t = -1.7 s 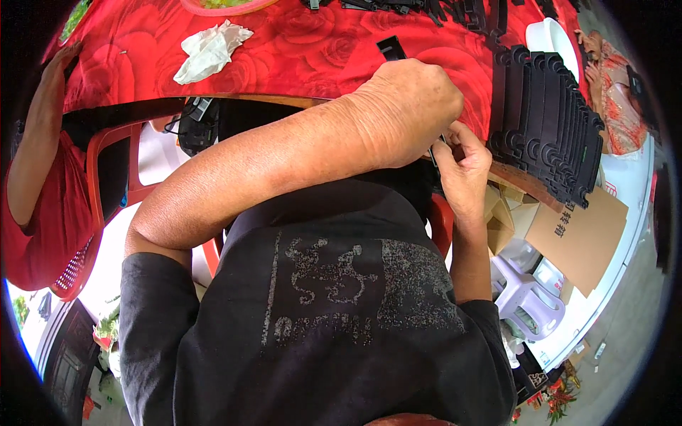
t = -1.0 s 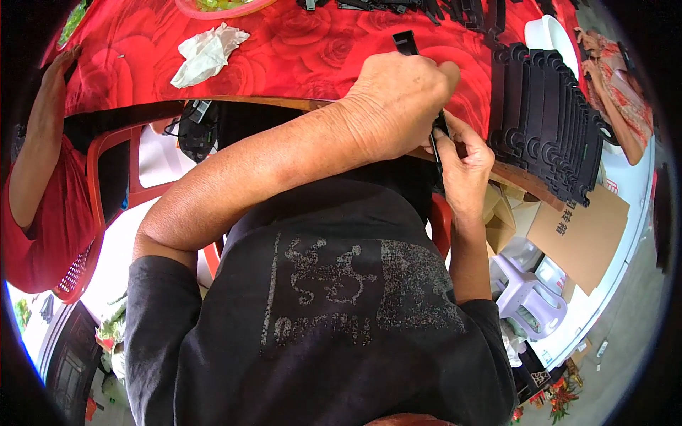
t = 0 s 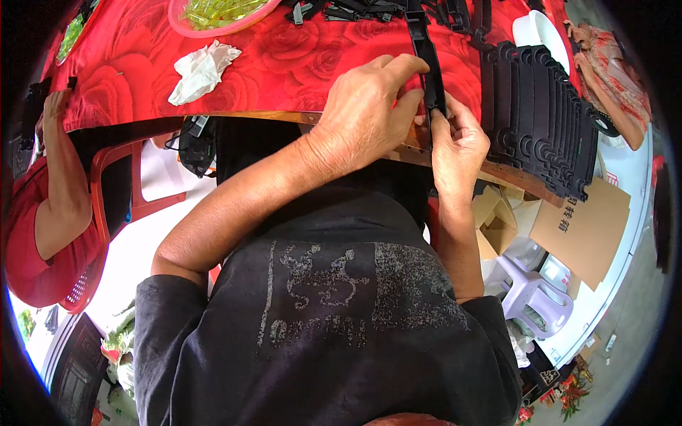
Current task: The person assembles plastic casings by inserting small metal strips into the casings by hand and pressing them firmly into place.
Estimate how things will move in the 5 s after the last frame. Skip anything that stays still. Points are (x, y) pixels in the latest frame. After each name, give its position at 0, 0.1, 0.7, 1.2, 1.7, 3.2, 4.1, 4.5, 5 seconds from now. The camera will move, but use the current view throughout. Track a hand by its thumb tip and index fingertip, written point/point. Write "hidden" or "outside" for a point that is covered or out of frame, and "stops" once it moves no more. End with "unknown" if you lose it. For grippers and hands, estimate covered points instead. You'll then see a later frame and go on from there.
long black plastic casing: (434, 94) (434, 94) (436, 97) (433, 98) (436, 100) (428, 83) (428, 108) (422, 137) (422, 141)
left hand: (414, 92)/(415, 64) (414, 84)/(417, 64) (423, 84)/(419, 68) (417, 84)/(409, 76) (420, 90)/(416, 78) (425, 88)/(413, 94) (419, 112)/(411, 118) (411, 141)/(409, 135) (408, 149)/(407, 156)
right hand: (433, 111)/(434, 89) (433, 112)/(434, 90) (427, 116)/(433, 94) (424, 117)/(430, 94) (427, 120)/(433, 96) (428, 103)/(435, 83) (492, 98)/(470, 72) (506, 107)/(464, 75) (516, 113)/(475, 75)

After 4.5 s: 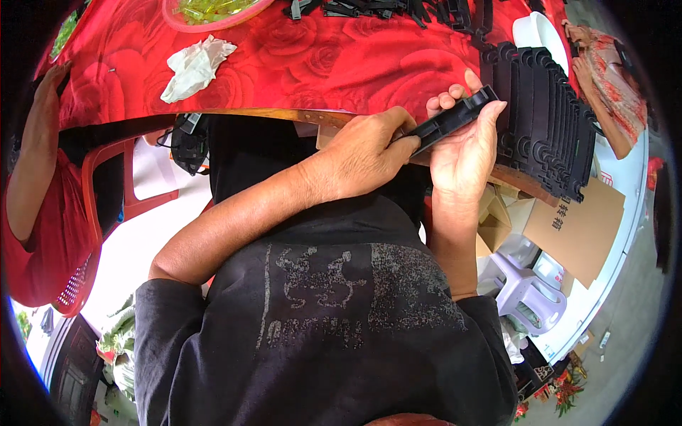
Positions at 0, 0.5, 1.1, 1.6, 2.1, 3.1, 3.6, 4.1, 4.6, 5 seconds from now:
long black plastic casing: (422, 136) (421, 141) (429, 143) (428, 145) (430, 149) (428, 150) (427, 153) (420, 154) (422, 157) (422, 151)
left hand: (410, 140)/(408, 134) (408, 149)/(406, 155) (415, 151)/(405, 169) (423, 149)/(407, 173) (430, 147)/(404, 182) (422, 153)/(406, 175) (417, 156)/(402, 178) (408, 163)/(397, 175) (403, 169)/(399, 176) (402, 161)/(395, 174)
right hand: (508, 109)/(465, 74) (519, 115)/(477, 75) (517, 123)/(484, 79) (502, 121)/(473, 79) (505, 126)/(471, 79) (501, 131)/(468, 87) (499, 128)/(462, 87) (500, 129)/(464, 90) (510, 128)/(473, 86) (509, 126)/(470, 85)

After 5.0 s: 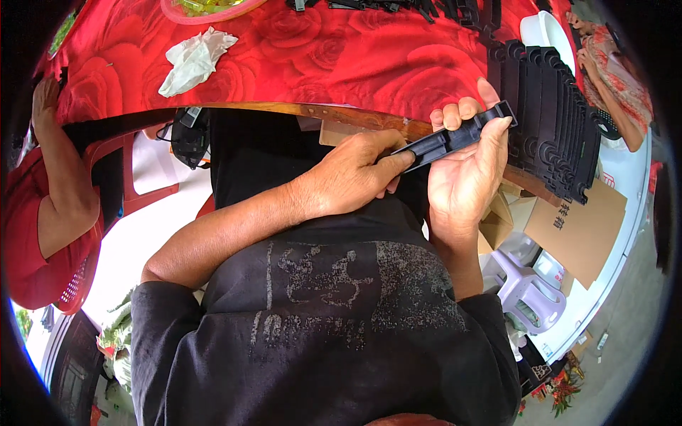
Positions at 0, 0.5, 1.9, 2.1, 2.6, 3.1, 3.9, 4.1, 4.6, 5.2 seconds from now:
left hand: (407, 158)/(400, 172) (415, 158)/(409, 170) (426, 153)/(406, 178) (427, 151)/(406, 179) (423, 156)/(406, 181) (425, 156)/(420, 166) (426, 157)/(419, 163) (426, 158)/(420, 162) (419, 158)/(419, 160) (411, 154)/(409, 174)
right hand: (518, 126)/(479, 83) (518, 125)/(476, 87) (517, 127)/(474, 98) (513, 126)/(472, 99) (511, 132)/(467, 103) (511, 135)/(471, 104) (513, 139)/(470, 106) (513, 139)/(469, 106) (510, 138)/(467, 105) (498, 133)/(456, 101)

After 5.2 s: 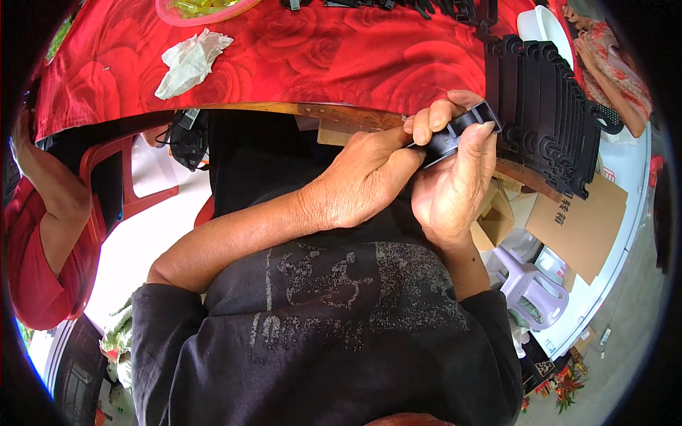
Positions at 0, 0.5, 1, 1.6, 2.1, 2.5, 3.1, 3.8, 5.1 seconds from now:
long black plastic casing: (432, 151) (432, 151) (423, 147) (422, 145) (422, 144) (432, 133) (391, 119) (410, 101) (440, 144)
left hand: (410, 151)/(408, 172) (416, 150)/(414, 163) (399, 158)/(402, 162) (399, 159)/(400, 169) (402, 154)/(399, 170) (398, 152)/(395, 152) (358, 76)/(353, 40) (406, 121)/(401, 83) (430, 155)/(429, 147)
right hand: (498, 129)/(454, 97) (503, 129)/(455, 96) (500, 116)/(463, 94) (507, 110)/(470, 89) (506, 110)/(470, 90) (524, 120)/(492, 91) (454, 163)/(404, 105) (420, 113)/(406, 86) (531, 127)/(479, 93)

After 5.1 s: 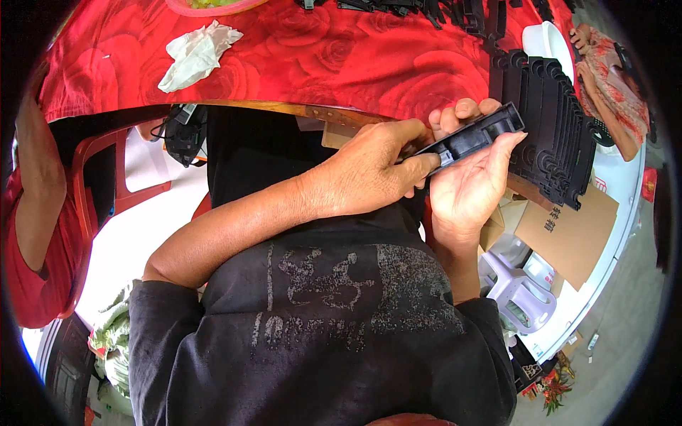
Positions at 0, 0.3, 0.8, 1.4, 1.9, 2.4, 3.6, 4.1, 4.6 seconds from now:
long black plastic casing: (443, 153) (445, 162) (444, 168) (444, 163) (442, 161) (435, 164) stops
left hand: (433, 164)/(432, 156) (434, 173)/(433, 156) (434, 179)/(431, 149) (442, 171)/(435, 167) (434, 172)/(425, 176) (421, 176)/(418, 167) (392, 184)/(412, 164) (403, 176)/(405, 171) (414, 176)/(410, 168)
right hand: (531, 142)/(484, 107) (537, 156)/(485, 117) (532, 160)/(477, 125) (529, 153)/(468, 130) (529, 153)/(463, 129) (521, 144)/(473, 123) (474, 139)/(487, 97) (474, 137)/(487, 93) (474, 149)/(468, 123)

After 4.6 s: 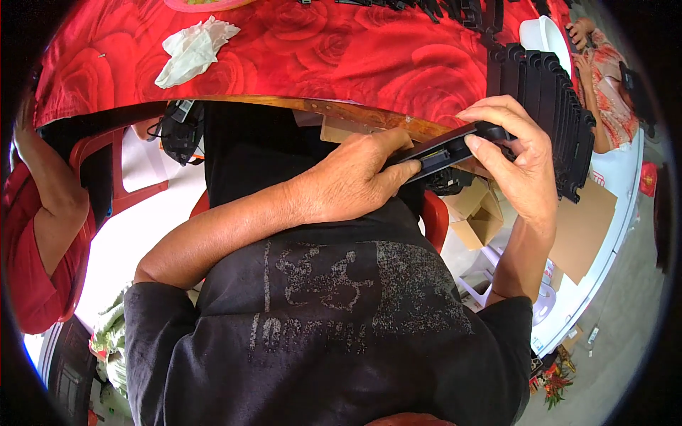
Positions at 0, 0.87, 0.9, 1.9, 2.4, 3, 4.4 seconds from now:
left hand: (414, 170)/(409, 162) (408, 176)/(401, 165) (408, 176)/(399, 165) (407, 175)/(401, 166) (407, 178)/(398, 167) (415, 171)/(409, 158) (438, 170)/(432, 174)
right hand: (473, 141)/(468, 115) (459, 155)/(445, 135) (458, 154)/(444, 134) (446, 154)/(444, 136) (447, 158)/(446, 139) (469, 148)/(451, 132) (440, 157)/(425, 115)

